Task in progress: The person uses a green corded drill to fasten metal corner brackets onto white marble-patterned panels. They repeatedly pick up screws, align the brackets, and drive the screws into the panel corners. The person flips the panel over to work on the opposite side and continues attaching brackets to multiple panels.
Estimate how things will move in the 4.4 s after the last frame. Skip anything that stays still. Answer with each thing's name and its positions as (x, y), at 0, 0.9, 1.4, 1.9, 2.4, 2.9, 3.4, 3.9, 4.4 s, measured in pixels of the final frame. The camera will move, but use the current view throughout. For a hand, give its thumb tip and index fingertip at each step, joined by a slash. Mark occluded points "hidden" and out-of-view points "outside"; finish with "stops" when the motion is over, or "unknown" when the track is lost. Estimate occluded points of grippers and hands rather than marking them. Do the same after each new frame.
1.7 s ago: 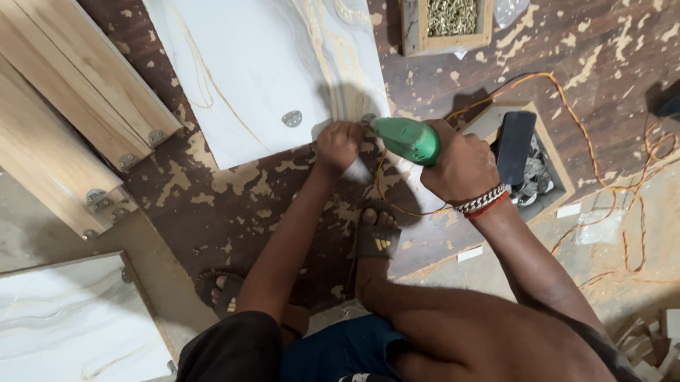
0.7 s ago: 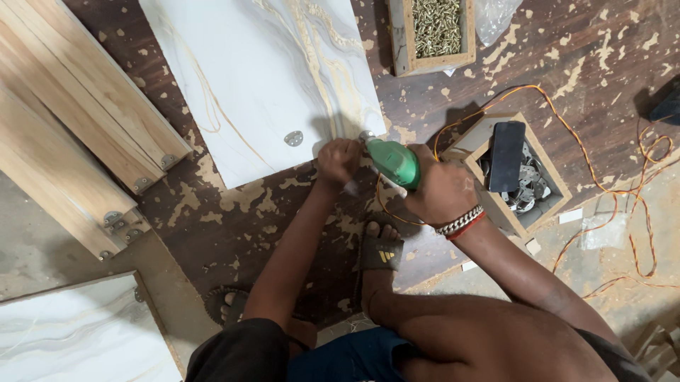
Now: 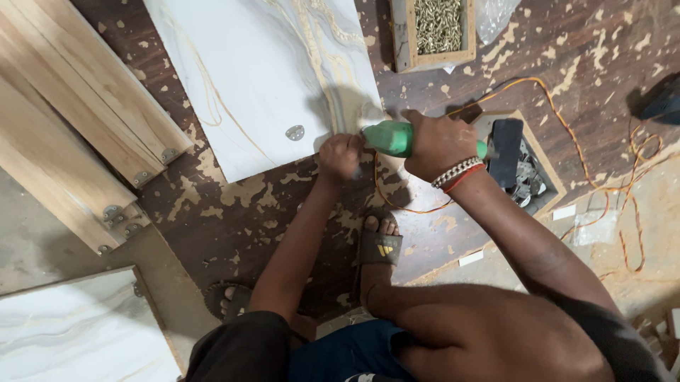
green corded drill: (395, 139) (407, 133) (379, 163) (337, 207) (327, 209) (383, 178) (376, 180) (345, 181) (323, 177)
half-round metal bracket: (294, 133) (294, 133) (294, 133) (294, 133) (294, 133) (294, 133) (281, 139) (238, 171) (239, 171)
small brass screw: hidden hidden hidden (270, 164) (264, 157) (300, 122) (290, 134) (259, 152) (240, 157)
left hand: (359, 139)/(357, 140) (284, 205)/(292, 205) (292, 169)/(297, 168) (264, 162)/(272, 166) (259, 154)/(261, 157) (286, 130)/(296, 121) (283, 136)/(284, 137) (251, 174)/(247, 167) (257, 171)/(252, 163)
right hand: (416, 153)/(408, 115) (433, 150)/(432, 125) (390, 191)/(396, 145) (356, 228)/(345, 191) (358, 236)/(339, 187) (385, 212)/(396, 169) (381, 216)/(388, 172) (357, 214)/(355, 170) (340, 204)/(331, 163)

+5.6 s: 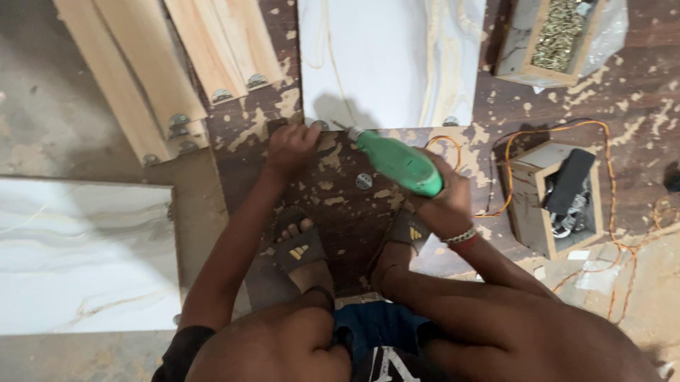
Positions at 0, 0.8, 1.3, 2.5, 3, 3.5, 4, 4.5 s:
green corded drill: (399, 162) (387, 157) (387, 159) (385, 153) (358, 136) (352, 147) (361, 136) (361, 137)
left hand: (314, 138)/(315, 126) (318, 136)/(317, 128) (317, 134)/(318, 130) (317, 135)/(317, 130) (320, 138)/(319, 133) (325, 138)/(316, 141) (314, 135)/(311, 131) (311, 138)/(311, 127)
right hand: (402, 189)/(414, 148) (401, 182)/(402, 142) (400, 183)/(402, 143) (400, 175)/(400, 138) (383, 158)/(377, 121) (373, 151)/(355, 112) (386, 160)/(379, 112) (385, 161)/(376, 119)

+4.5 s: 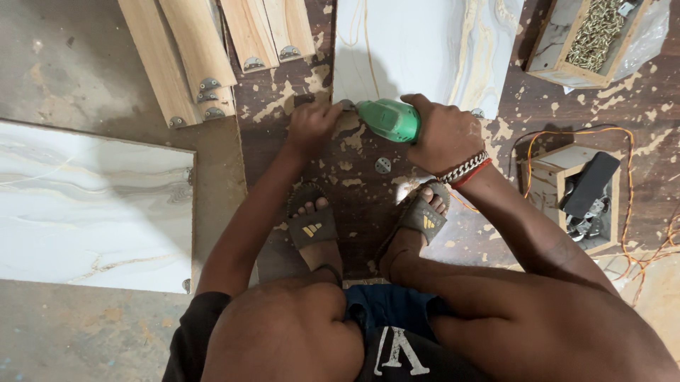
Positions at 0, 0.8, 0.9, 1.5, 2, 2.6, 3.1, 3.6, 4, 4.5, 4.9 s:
green corded drill: (390, 120) (388, 116) (387, 116) (387, 121) (394, 133) (410, 134) (413, 143) (411, 144) (420, 129) (407, 133) (403, 132)
left hand: (336, 119)/(337, 108) (336, 104)/(344, 101) (333, 106)/(343, 101) (336, 112)/(343, 100) (315, 90)/(323, 88) (329, 98)/(335, 97) (326, 95)/(328, 95) (329, 92)/(333, 91) (345, 111)/(344, 106) (365, 118)/(341, 118) (363, 122)/(342, 120)
right hand: (411, 146)/(407, 103) (406, 144)/(403, 103) (407, 143)/(402, 102) (408, 150)/(404, 108) (417, 158)/(406, 112) (428, 161)/(432, 116) (424, 168)/(434, 123) (432, 172)/(432, 124) (434, 162)/(439, 112) (424, 158)/(422, 113) (421, 157)/(418, 113)

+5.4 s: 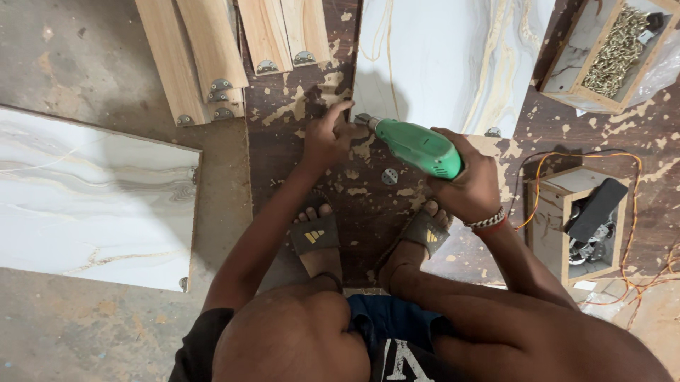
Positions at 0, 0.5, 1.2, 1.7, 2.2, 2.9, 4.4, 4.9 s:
green corded drill: (419, 149) (419, 155) (427, 156) (429, 161) (432, 168) (426, 150) (409, 143) (397, 135)
left hand: (352, 124)/(350, 109) (261, 116)/(256, 118) (350, 125)/(350, 120) (347, 113)/(352, 112) (351, 124)/(348, 125) (373, 129)/(352, 126) (368, 130)/(352, 128) (364, 131)/(353, 133)
right hand: (431, 175)/(435, 131) (427, 181)/(434, 137) (432, 187)/(442, 138) (438, 189)/(449, 141) (442, 199)/(450, 146) (438, 176)/(442, 130) (429, 171)/(427, 128) (420, 167)/(415, 123)

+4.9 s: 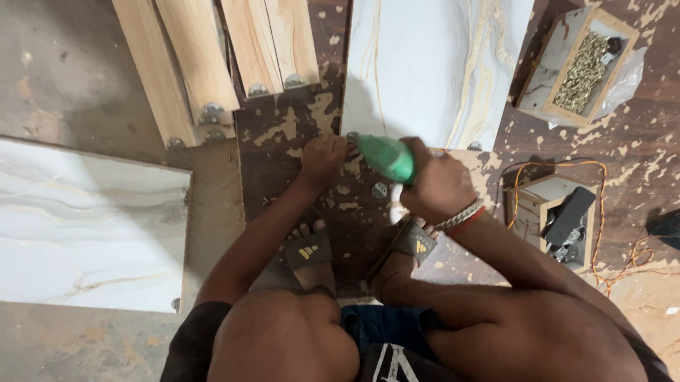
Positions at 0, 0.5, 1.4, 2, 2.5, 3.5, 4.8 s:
green corded drill: (387, 157) (377, 165) (441, 219) (457, 211) stops
white marble-patterned panel: (433, 72) (433, 72) (433, 72) (433, 72) (462, 0) (429, 43) outside
left hand: (352, 146)/(342, 149) (347, 145)/(343, 145) (341, 128)/(330, 137) (448, 210)/(450, 200) (326, 134)/(335, 125) (324, 147)/(314, 161) (144, 284)/(154, 276)
right hand: (409, 185)/(402, 143) (394, 190)/(390, 138) (446, 244)/(462, 214) (437, 156)/(433, 155) (533, 108)/(510, 100) (502, 128)/(485, 135) (139, 129)/(159, 123)

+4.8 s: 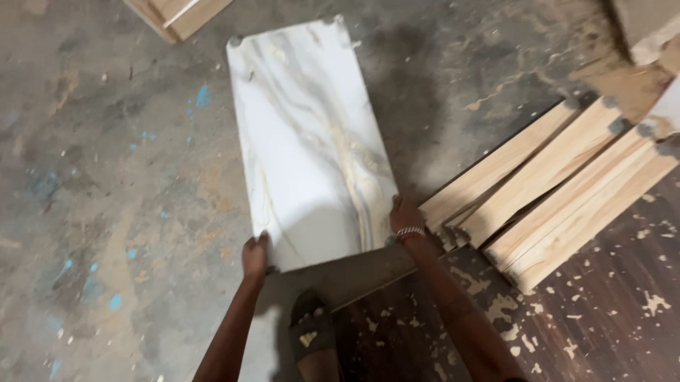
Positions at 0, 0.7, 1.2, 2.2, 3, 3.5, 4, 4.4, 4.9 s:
white marble-patterned panel: (313, 143) (317, 148) (349, 143) (349, 143) hidden hidden hidden hidden hidden
left hand: (263, 232)/(264, 234) (282, 225)/(264, 229) (425, 313)/(430, 295) unknown
right hand: (393, 193)/(396, 200) (382, 201)/(394, 195) (457, 298)/(452, 272) unknown

